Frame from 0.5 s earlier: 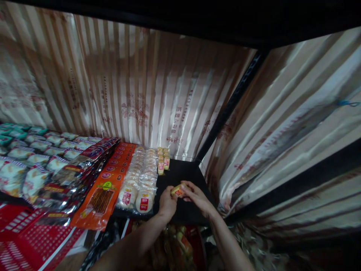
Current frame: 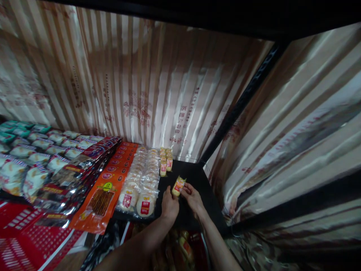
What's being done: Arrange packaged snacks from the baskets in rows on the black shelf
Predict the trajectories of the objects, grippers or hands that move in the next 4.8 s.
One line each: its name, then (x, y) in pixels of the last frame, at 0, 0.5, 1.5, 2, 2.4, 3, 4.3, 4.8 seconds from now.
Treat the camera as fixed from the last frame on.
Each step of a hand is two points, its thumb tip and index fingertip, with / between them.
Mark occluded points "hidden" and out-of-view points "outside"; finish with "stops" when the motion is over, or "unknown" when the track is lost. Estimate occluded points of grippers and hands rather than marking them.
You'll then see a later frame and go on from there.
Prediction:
small yellow snack packet: (178, 186) (172, 170) stops
small yellow snack packet: hidden hidden hidden hidden hidden (163, 245) (166, 176) (163, 173)
left hand: (174, 196)/(171, 187) (172, 182)/(169, 175) (170, 180)/(167, 173) (172, 219)/(178, 209) (143, 251)/(150, 238) (153, 244)/(152, 232) (171, 189)/(168, 181) (176, 182)/(173, 174)
right hand: (179, 188)/(179, 184) (175, 171)/(174, 167) (171, 171)/(173, 166) (178, 198)/(176, 193) (159, 241)/(154, 233) (171, 252)/(166, 237) (168, 183)/(168, 181) (167, 183)/(165, 178)

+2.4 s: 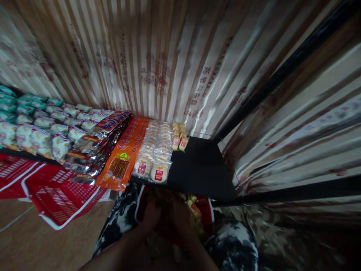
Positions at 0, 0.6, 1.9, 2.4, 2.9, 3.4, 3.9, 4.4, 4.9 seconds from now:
small yellow snack packet: hidden (176, 205) (180, 150) (176, 148) stops
small yellow snack packet: hidden hidden hidden hidden hidden hidden (194, 210) (191, 210) (176, 205)
left hand: (158, 207)/(163, 198) (167, 204)/(166, 195) (185, 162)/(182, 154) (189, 156)/(186, 149) (197, 157)/(193, 152) (183, 193)/(187, 188) unknown
right hand: (171, 202)/(167, 195) (184, 211)/(179, 200) (182, 157)/(182, 155) (180, 157)/(178, 152) (176, 159)/(174, 152) (189, 193)/(185, 189) (185, 218)/(180, 217) (185, 219)/(179, 218) (185, 209)/(185, 204)

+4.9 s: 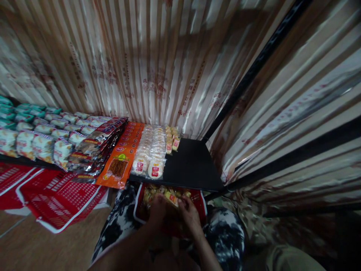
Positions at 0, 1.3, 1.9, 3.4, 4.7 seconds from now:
small yellow snack packet: (172, 199) (185, 166) (180, 149) (177, 148) (176, 147)
left hand: (162, 197)/(165, 199) (182, 170)/(180, 167) (181, 157)/(179, 151) (179, 153)/(179, 149) (178, 154)/(178, 151)
right hand: (180, 200)/(180, 197) (187, 166)/(189, 164) (182, 149)/(183, 146) (182, 144)/(181, 143) unknown

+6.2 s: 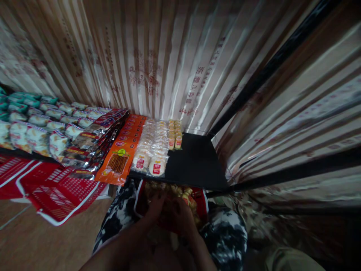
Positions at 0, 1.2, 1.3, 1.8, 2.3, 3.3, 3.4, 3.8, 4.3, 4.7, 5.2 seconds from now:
small yellow snack packet: hidden (181, 157) (178, 153) (173, 147) stops
small yellow snack packet: hidden hidden hidden hidden hidden (184, 201) (184, 199) (189, 199) (185, 182) (187, 165) (183, 145)
left hand: (164, 193)/(164, 190) (183, 175)/(181, 164) (183, 169)/(179, 160) (178, 158)/(176, 153) (177, 158)/(174, 152) (183, 210)/(185, 204) (182, 208)/(184, 203) (184, 203)/(181, 194) (183, 183)/(181, 182) (181, 170)/(182, 166) (181, 161)/(180, 151)
right hand: (174, 206)/(170, 202) (183, 160)/(186, 157) (180, 156)/(182, 152) (175, 149)/(177, 145) (175, 151)/(175, 147) (185, 205)/(187, 201) (185, 205)/(187, 202) (192, 207)/(189, 200) (192, 182)/(195, 173) (189, 167)/(190, 165) (185, 148)/(186, 144)

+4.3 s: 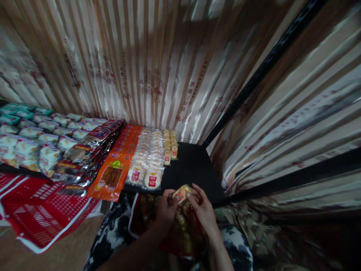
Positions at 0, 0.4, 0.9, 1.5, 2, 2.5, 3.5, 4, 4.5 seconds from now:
small yellow snack packet: (181, 194) (182, 176) (178, 156) (175, 156) stops
small yellow snack packet: hidden hidden hidden hidden hidden hidden (181, 206) (183, 190) (173, 167)
left hand: (179, 195)/(177, 195) (177, 181)/(178, 177) (177, 172)/(176, 162) (174, 171)/(174, 162) (174, 193)/(181, 190) (158, 219)/(161, 215) (175, 209)/(172, 201) (183, 198)/(177, 191) (177, 190)/(174, 179)
right hand: (188, 194)/(191, 185) (185, 178)/(186, 175) (180, 158)/(181, 154) (177, 158)/(176, 154) (184, 173)/(185, 169) (162, 217)/(161, 210) (191, 211)/(191, 197) (186, 192)/(189, 189) (175, 167)/(178, 164)

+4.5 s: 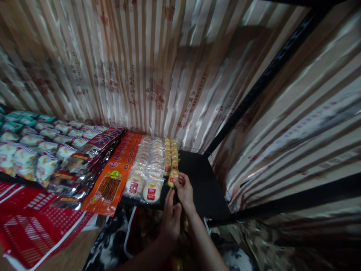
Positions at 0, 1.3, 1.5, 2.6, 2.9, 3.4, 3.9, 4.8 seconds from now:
small yellow snack packet: (173, 178) (167, 174) stops
small yellow snack packet: hidden hidden hidden (180, 226) (178, 231) (182, 219) (181, 205) (179, 173)
left hand: (177, 205)/(174, 192) (173, 193)/(172, 182) (175, 217)/(181, 210) unknown
right hand: (175, 179)/(178, 175) (173, 180)/(173, 176) (187, 199)/(185, 195) (182, 237)/(183, 230) (184, 233)/(181, 229) (187, 220)/(186, 213) (185, 215)/(192, 204) (180, 179)/(182, 173)

